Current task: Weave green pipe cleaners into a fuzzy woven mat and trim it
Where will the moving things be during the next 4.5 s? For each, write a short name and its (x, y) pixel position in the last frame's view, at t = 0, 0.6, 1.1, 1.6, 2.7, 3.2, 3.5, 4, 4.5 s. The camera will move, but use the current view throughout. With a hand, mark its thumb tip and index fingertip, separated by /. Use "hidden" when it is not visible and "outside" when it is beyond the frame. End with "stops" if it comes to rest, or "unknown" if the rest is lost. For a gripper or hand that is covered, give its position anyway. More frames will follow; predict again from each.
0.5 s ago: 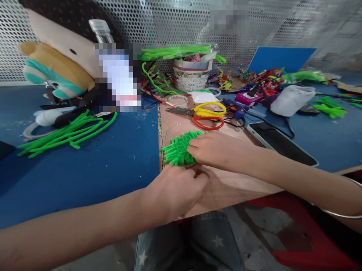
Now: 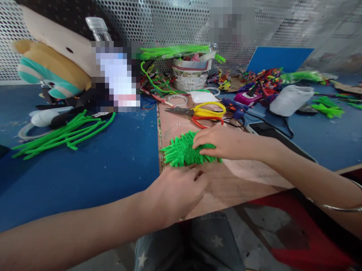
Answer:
green woven pipe cleaner mat: (189, 150) (199, 148) (181, 113) (182, 115) (181, 132) stops
left hand: (194, 187)/(198, 186) (192, 169)/(196, 151) (162, 105)/(163, 112) (162, 116)/(157, 117) (170, 123)/(173, 120) (171, 124)/(172, 119) (174, 125)/(173, 112) (175, 125)/(173, 111) (178, 125)/(176, 110)
right hand: (201, 150)/(196, 153) (207, 123)/(195, 127) (227, 76)/(226, 74) (197, 111)/(197, 105) (192, 116)/(187, 107) (191, 120)/(189, 111) (186, 123)/(182, 115) (184, 123)/(181, 115) (183, 122)/(181, 116)

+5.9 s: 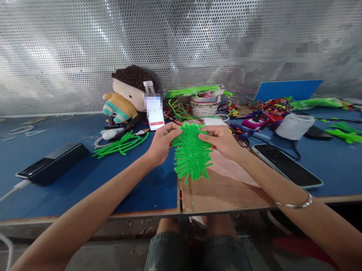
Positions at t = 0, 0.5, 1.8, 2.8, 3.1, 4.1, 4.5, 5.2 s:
green woven pipe cleaner mat: (192, 152) (193, 151) (200, 166) (202, 170) (202, 171) (203, 175) (200, 166) (201, 165)
left hand: (183, 131)/(179, 133) (187, 133)/(183, 129) (198, 148)/(193, 144) (197, 144)/(195, 142) (195, 145)/(193, 145) (197, 143)/(196, 146) (197, 143)/(191, 146) (201, 150)/(201, 147)
right hand: (196, 136)/(195, 135) (196, 135)/(196, 137) (195, 144)/(190, 137) (196, 142)/(192, 133) (196, 144)/(193, 137) (195, 143)/(194, 135) (197, 140)/(198, 133) (196, 140)/(194, 136)

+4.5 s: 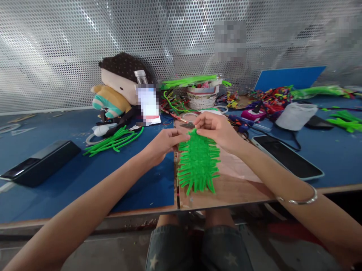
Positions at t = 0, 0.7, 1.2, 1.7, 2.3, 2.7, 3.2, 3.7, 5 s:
green woven pipe cleaner mat: (198, 161) (199, 160) (200, 162) (195, 162) (192, 152) (193, 152) (196, 154) (200, 168) (201, 170)
left hand: (195, 137)/(188, 140) (199, 144)/(199, 141) (201, 145)/(198, 145) (196, 139)/(194, 135) (184, 127)/(184, 131) (188, 132)/(188, 126) (191, 134)/(193, 127) (189, 155)/(190, 145) (189, 157)/(185, 149)
right hand: (195, 134)/(195, 126) (194, 133)/(191, 130) (194, 132)/(198, 134) (192, 134)/(194, 133) (194, 135)/(194, 122) (195, 136)/(193, 123) (195, 127)/(197, 128) (199, 148)/(194, 141) (194, 151)/(189, 149)

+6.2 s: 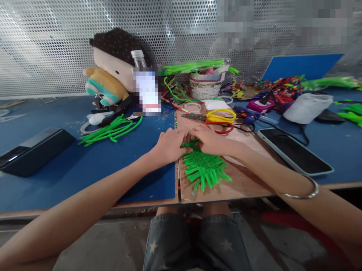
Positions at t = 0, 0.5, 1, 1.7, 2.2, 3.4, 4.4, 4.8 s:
green woven pipe cleaner mat: (203, 164) (204, 165) (204, 163) (203, 163) (203, 164) (202, 142) (203, 139) (200, 130)
left hand: (190, 148)/(186, 139) (189, 149)/(186, 140) (191, 149)/(190, 140) (190, 150)/(188, 144) (189, 149)/(189, 143) (190, 126)/(185, 120) (193, 131)/(189, 117) (185, 117)/(183, 117)
right hand: (199, 145)/(189, 142) (197, 145)/(189, 144) (199, 143)/(195, 140) (203, 143)/(198, 140) (207, 142)/(198, 141) (203, 123)/(206, 108) (201, 118)/(204, 108) (201, 129)/(200, 111)

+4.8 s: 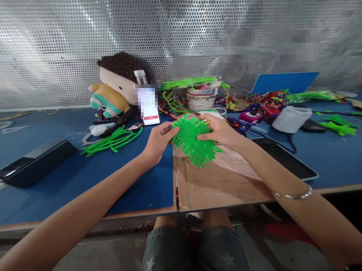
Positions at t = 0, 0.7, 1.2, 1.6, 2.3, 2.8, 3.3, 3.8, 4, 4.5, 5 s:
green woven pipe cleaner mat: (196, 140) (186, 123) (194, 120) (194, 116) (198, 138) (195, 163) (190, 163) (190, 164) stops
left hand: (181, 129)/(180, 129) (171, 128)/(168, 125) (175, 138)/(178, 130) (177, 138)/(182, 126) (191, 147)/(183, 135) (193, 171)/(196, 169) (190, 173)/(192, 165) (191, 174)/(195, 163) stops
right hand: (196, 139)/(195, 122) (204, 127)/(205, 119) (221, 119)/(212, 117) (216, 117)/(215, 108) (207, 127)/(205, 118) (198, 143)/(192, 140) (203, 177)/(202, 181) (201, 174)/(201, 181) (201, 174)/(201, 180) (197, 174)/(197, 178) unknown

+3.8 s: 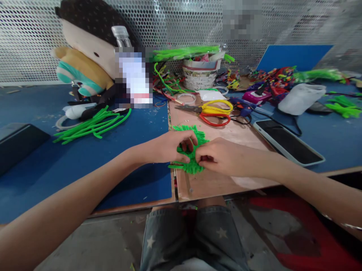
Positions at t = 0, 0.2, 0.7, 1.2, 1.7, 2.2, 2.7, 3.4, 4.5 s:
left hand: (191, 162)/(196, 149) (192, 163)/(196, 149) (191, 161)/(196, 148) (190, 161)/(196, 147) (185, 173)/(198, 153) (181, 166)/(197, 152) (181, 166)/(197, 149) (182, 166)/(199, 148) (182, 157)/(200, 149)

